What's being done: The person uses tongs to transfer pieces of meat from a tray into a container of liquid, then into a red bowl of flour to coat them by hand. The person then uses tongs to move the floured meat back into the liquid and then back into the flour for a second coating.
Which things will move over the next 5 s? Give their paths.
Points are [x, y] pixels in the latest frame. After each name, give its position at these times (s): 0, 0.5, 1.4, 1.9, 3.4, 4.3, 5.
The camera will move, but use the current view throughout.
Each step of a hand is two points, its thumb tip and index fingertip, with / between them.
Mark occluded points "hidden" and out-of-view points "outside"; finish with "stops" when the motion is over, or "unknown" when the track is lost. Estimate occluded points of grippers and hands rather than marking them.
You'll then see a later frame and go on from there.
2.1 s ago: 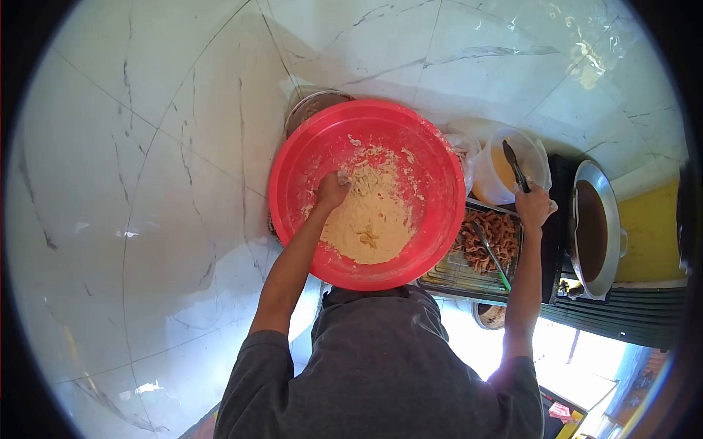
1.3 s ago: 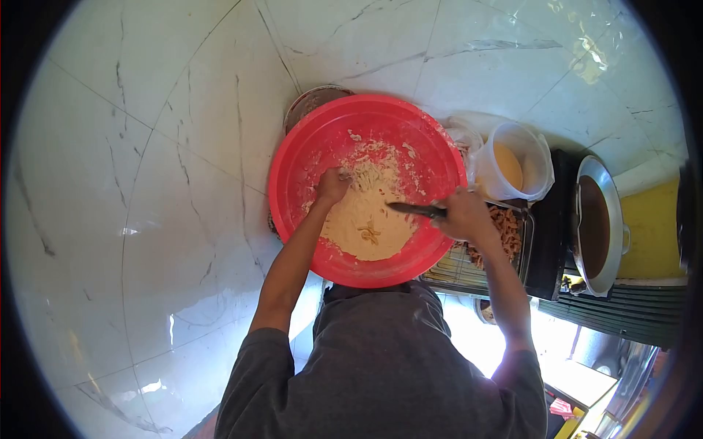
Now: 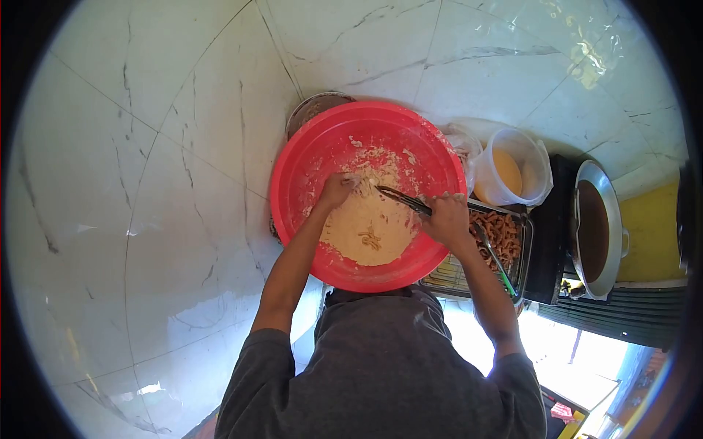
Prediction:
black tongs: [410, 202] [516, 165] [516, 166] [512, 168] [414, 227] [405, 209] [475, 164]
left hand: [356, 184]/[359, 180] [363, 188]/[368, 176] [353, 181]/[347, 166] [352, 181]/[351, 173] [359, 184]/[357, 180] [362, 185]/[365, 184] [356, 187]/[356, 179]
right hand: [422, 217]/[427, 202] [517, 183]/[528, 180] [523, 184]/[528, 177] [516, 183]/[524, 180] [428, 235]/[429, 224] [415, 223]/[421, 206] [475, 185]/[488, 172]

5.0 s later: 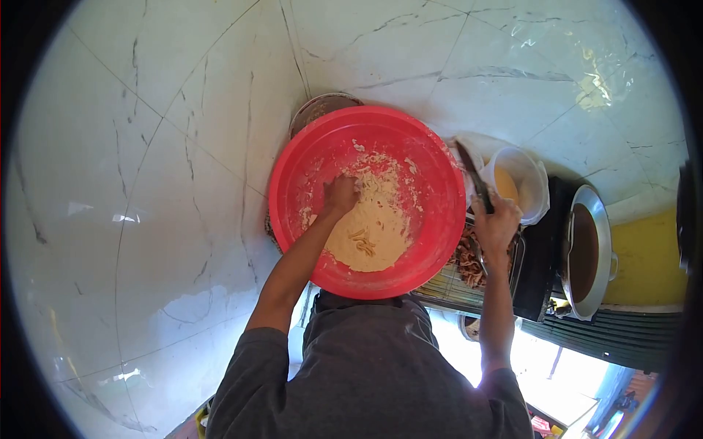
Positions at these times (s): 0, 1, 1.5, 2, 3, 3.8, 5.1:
black tongs: [478, 181] [505, 188] [514, 188] [515, 189] [518, 192] [413, 237] [470, 186]
left hand: [355, 192]/[355, 184] [356, 181]/[349, 168] [352, 181]/[346, 170] [351, 182]/[345, 171] [350, 180]/[352, 177] [354, 184]/[356, 181] [350, 192]/[343, 187]
right hand: [476, 201]/[489, 189] [510, 197]/[516, 191] [516, 205]/[526, 198] [515, 207]/[526, 200] [517, 209]/[531, 203] [426, 246]/[429, 234] [469, 203]/[481, 189]

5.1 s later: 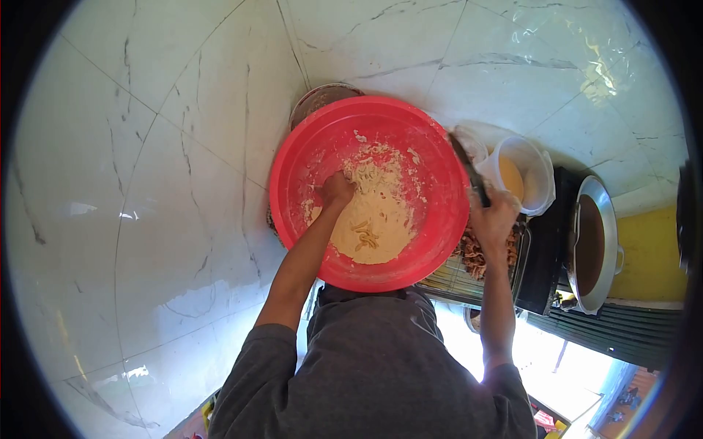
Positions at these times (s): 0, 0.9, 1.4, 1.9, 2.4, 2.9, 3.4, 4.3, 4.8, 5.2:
black tongs: [473, 176] [513, 178] [514, 181] [518, 174] [518, 176] [521, 177] [492, 175] [405, 215] [412, 211] [510, 166]
left hand: [352, 184]/[346, 178] [359, 171]/[363, 169] [356, 180]/[355, 180] [358, 182]/[357, 180] [357, 180]/[358, 182] [360, 183]/[359, 181] [360, 186]/[360, 184] [366, 188]/[368, 187] [357, 182]/[358, 178] [372, 183]/[373, 178]
right hand: [473, 193]/[485, 178] [519, 192]/[526, 186] [519, 193]/[527, 188] [518, 191]/[528, 187] [520, 194]/[530, 187] [521, 195]/[533, 190] [495, 194]/[503, 181] [418, 231]/[424, 217] [425, 224]/[430, 211] [504, 185]/[518, 180]

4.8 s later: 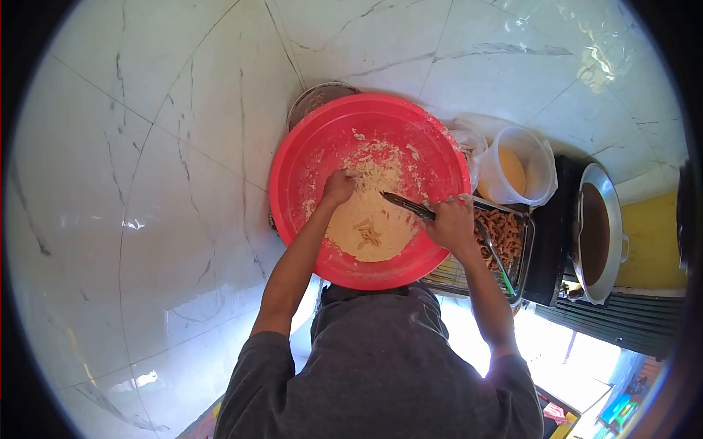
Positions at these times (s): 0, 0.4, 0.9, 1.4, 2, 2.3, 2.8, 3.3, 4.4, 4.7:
black tongs: [413, 206] [509, 157] [511, 180] [517, 164] [518, 167] [517, 168] [521, 168] [522, 171] [407, 203] [404, 197]
left hand: [357, 180]/[359, 176] [373, 180]/[373, 175] [360, 177]/[360, 166] [352, 177]/[351, 171] [353, 169]/[353, 169] [351, 172]/[352, 172] [355, 172]/[354, 170] [352, 172]/[352, 171] [365, 177]/[366, 175] [365, 176]/[368, 175]
right hand: [426, 219]/[430, 206] [504, 176]/[518, 171] [520, 181]/[525, 177] [520, 183]/[530, 175] [520, 186]/[530, 178] [520, 186]/[531, 177] [523, 187]/[534, 180] [523, 188]/[534, 181] [421, 219]/[426, 203] [419, 213]/[423, 198]

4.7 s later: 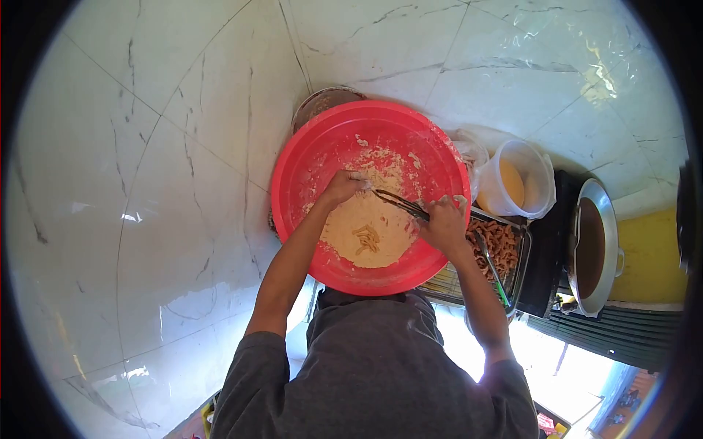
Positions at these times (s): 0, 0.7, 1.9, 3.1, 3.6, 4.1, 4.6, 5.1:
black tongs: [405, 205] [510, 171] [512, 190] [523, 177] [518, 181] [521, 179] [482, 180] [409, 234]
left hand: [367, 182]/[369, 181] [352, 189]/[349, 181] [349, 190]/[345, 185] [352, 182]/[349, 178] [350, 179]/[348, 178] [354, 177]/[354, 174] [354, 184]/[349, 179] [356, 185]/[352, 179]
right hand: [419, 222]/[423, 206] [504, 188]/[518, 181] [521, 198]/[527, 193] [523, 196]/[533, 188] [520, 198]/[530, 190] [520, 197]/[531, 189] [487, 202]/[494, 185] [425, 243]/[429, 235]

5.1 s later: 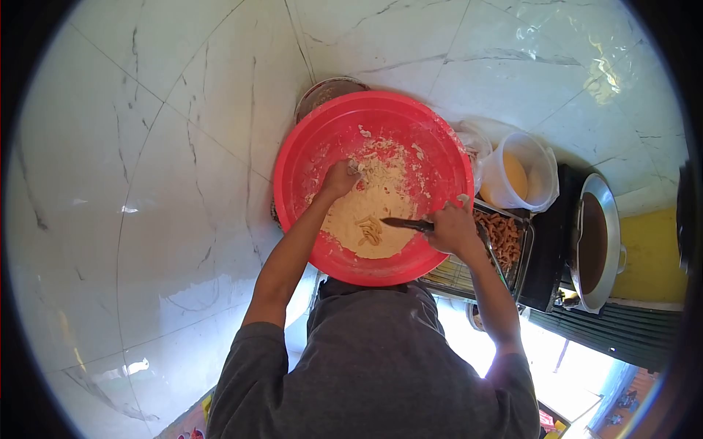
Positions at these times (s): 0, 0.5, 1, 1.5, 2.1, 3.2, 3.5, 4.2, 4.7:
black tongs: [412, 224] [413, 195] [414, 195] [517, 163] [514, 183] [516, 171] [520, 175] [504, 162] [410, 227]
left hand: [359, 176]/[355, 169] [372, 172]/[372, 170] [365, 167]/[363, 164] [357, 181]/[354, 174] [350, 172]/[351, 167] [353, 170]/[353, 166] [356, 171]/[355, 163] [356, 175]/[354, 165] [361, 174]/[364, 172]
right hand: [428, 234]/[432, 225] [423, 212]/[431, 194] [426, 211]/[430, 194] [514, 180]/[527, 178] [522, 188]/[528, 184] [523, 187]/[528, 180] [527, 195]/[533, 186] [507, 183]/[516, 174] [423, 238]/[429, 225]

